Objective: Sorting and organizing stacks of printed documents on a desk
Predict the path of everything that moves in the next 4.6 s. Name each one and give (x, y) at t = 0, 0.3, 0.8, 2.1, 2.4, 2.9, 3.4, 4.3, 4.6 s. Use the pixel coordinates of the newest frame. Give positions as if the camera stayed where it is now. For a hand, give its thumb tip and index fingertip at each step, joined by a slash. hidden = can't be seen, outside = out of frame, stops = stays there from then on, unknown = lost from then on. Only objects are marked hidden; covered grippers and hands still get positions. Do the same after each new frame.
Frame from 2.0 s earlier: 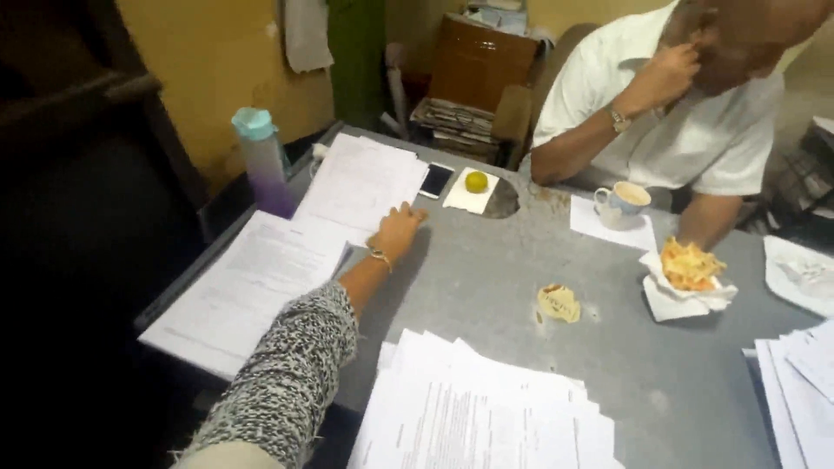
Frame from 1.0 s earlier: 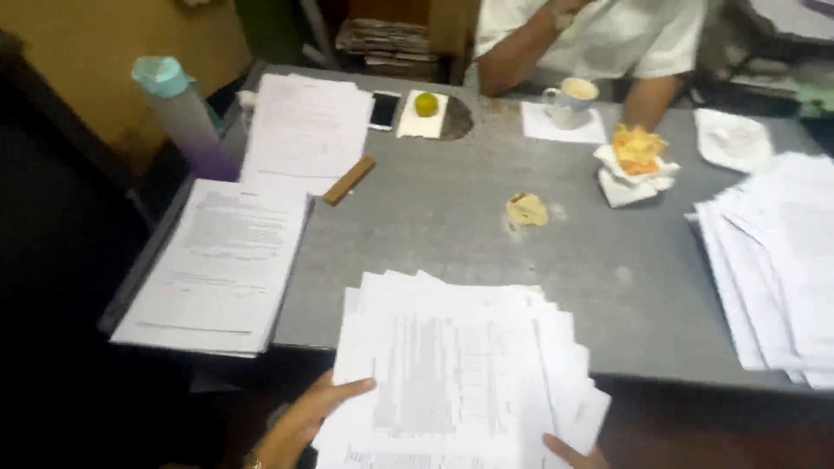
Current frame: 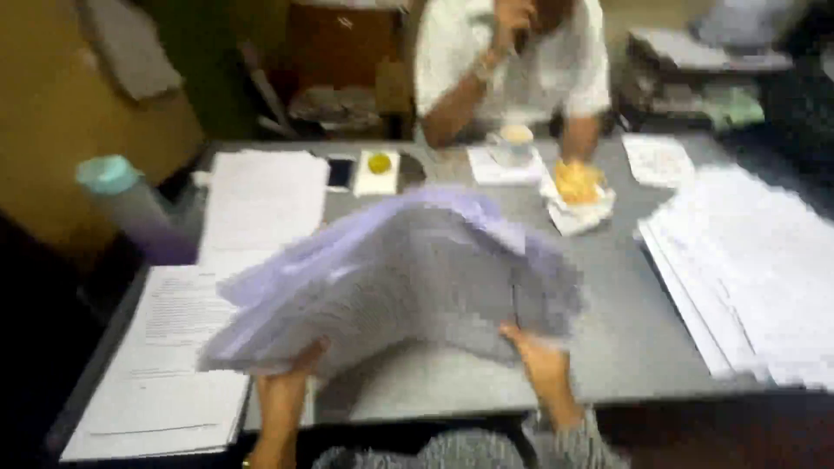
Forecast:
thick stack of printed documents: (407, 287) (423, 299) (432, 317) (438, 343) (439, 331) (434, 338) (434, 343) (427, 341) (426, 338)
left hand: (323, 347)/(288, 321) (350, 355)/(330, 331) (350, 375)/(322, 327) (345, 374)/(311, 308) (362, 353)/(325, 318) (348, 362)/(330, 337) (344, 369)/(316, 317) (348, 353)/(322, 333) (339, 358)/(304, 335)
right hand: (506, 336)/(524, 359) (501, 350)/(521, 323) (517, 369)/(539, 325) (544, 353)/(548, 326) (512, 347)/(528, 325) (504, 342)/(518, 330) (528, 335)/(566, 282) (467, 325)/(473, 276) (421, 345)/(448, 280)

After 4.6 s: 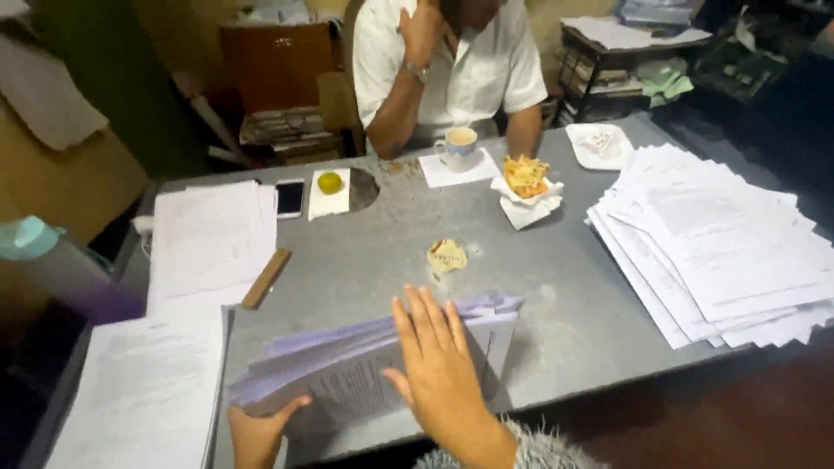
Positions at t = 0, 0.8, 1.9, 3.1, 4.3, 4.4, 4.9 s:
thick stack of printed documents: (375, 367) (386, 370) (404, 371) (410, 410) (426, 362) (427, 357) (438, 357)
left hand: (304, 395)/(266, 377) (325, 397)/(294, 376) (325, 395)/(304, 379) (330, 449)/(318, 427) (341, 424)/(312, 390) (342, 424)/(306, 384) (333, 410)/(313, 389)
right hand: (379, 372)/(394, 302) (404, 364)/(424, 291) (473, 358)/(493, 344) (487, 433)/(489, 405) (479, 389)/(497, 362) (478, 390)/(496, 360) (475, 357)/(499, 362)

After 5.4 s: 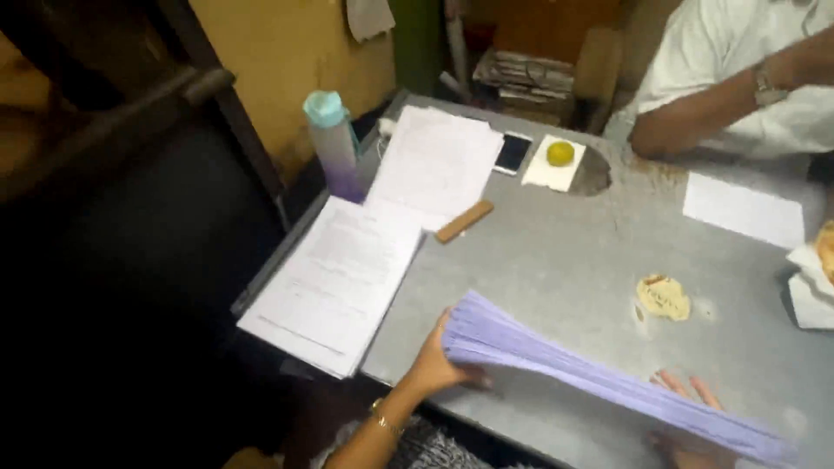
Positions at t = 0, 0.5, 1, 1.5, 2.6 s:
thick stack of printed documents: (599, 388) (597, 360) (599, 379) (606, 388) (558, 372)
left hand: (489, 388)/(463, 305) (492, 376)/(471, 325) (496, 358)/(478, 300) (493, 361)/(480, 305) (481, 355)/(459, 309)
right hand: (669, 425)/(666, 376) (617, 413)/(664, 415) (700, 429)/outside (450, 368)/(505, 301) (636, 420)/(716, 367)

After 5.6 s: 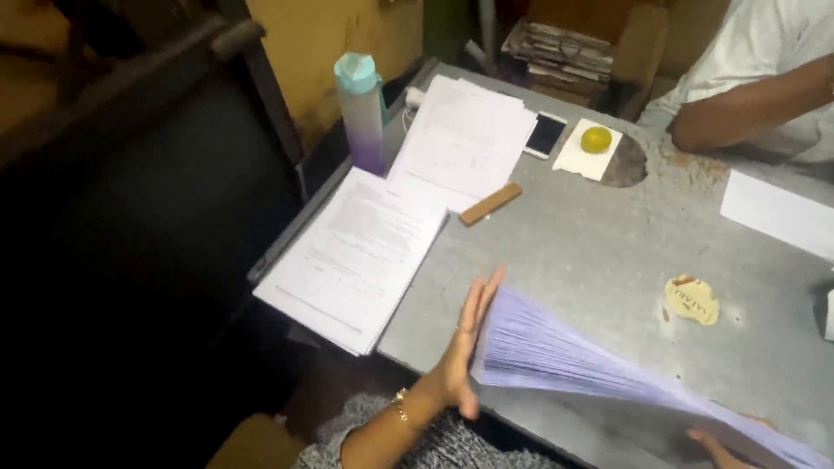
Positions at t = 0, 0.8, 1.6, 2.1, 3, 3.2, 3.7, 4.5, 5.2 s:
thick stack of printed documents: (612, 384) (615, 442) (561, 401) (541, 442) (543, 464) outside (648, 335) (622, 378) (623, 364)
left hand: (470, 406)/(470, 273) (492, 342)/(499, 335) (491, 362)/(490, 344) (442, 404)/(452, 386) (464, 421)/(461, 397) (479, 436)/(471, 401) (530, 341)/(511, 296) (526, 342)/(507, 301) (514, 360)/(514, 323)
right hand: (724, 422)/(760, 411) outside outside outside outside outside (682, 431)/(723, 426) (677, 421)/(695, 418) (636, 424)/(664, 419)

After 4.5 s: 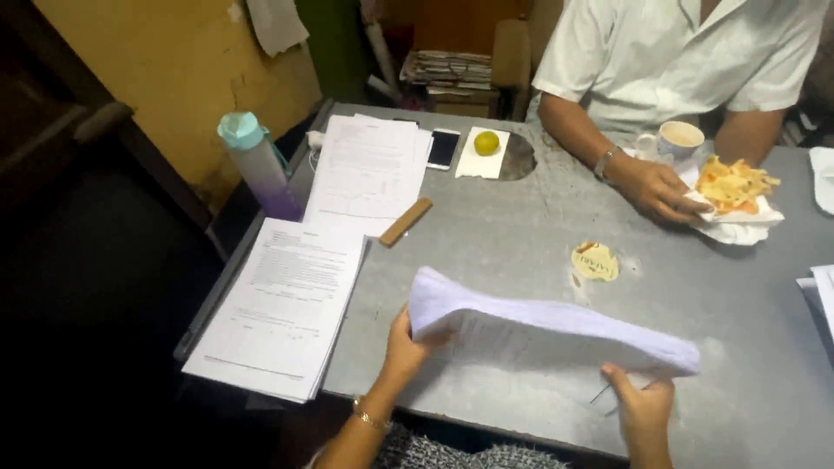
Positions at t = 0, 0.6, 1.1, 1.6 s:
thick stack of printed documents: (547, 341) (547, 329) (497, 345) (474, 375)
flat brown wooden block: (405, 221) (405, 221) (405, 221) (383, 215)
left hand: (455, 334)/(434, 302) (451, 354)/(444, 321) (443, 401)/(441, 384) (451, 438)/(454, 421)
right hand: (603, 365)/(618, 358) (574, 380)/(598, 369) (594, 315)/(595, 297) (364, 206)/(367, 221)

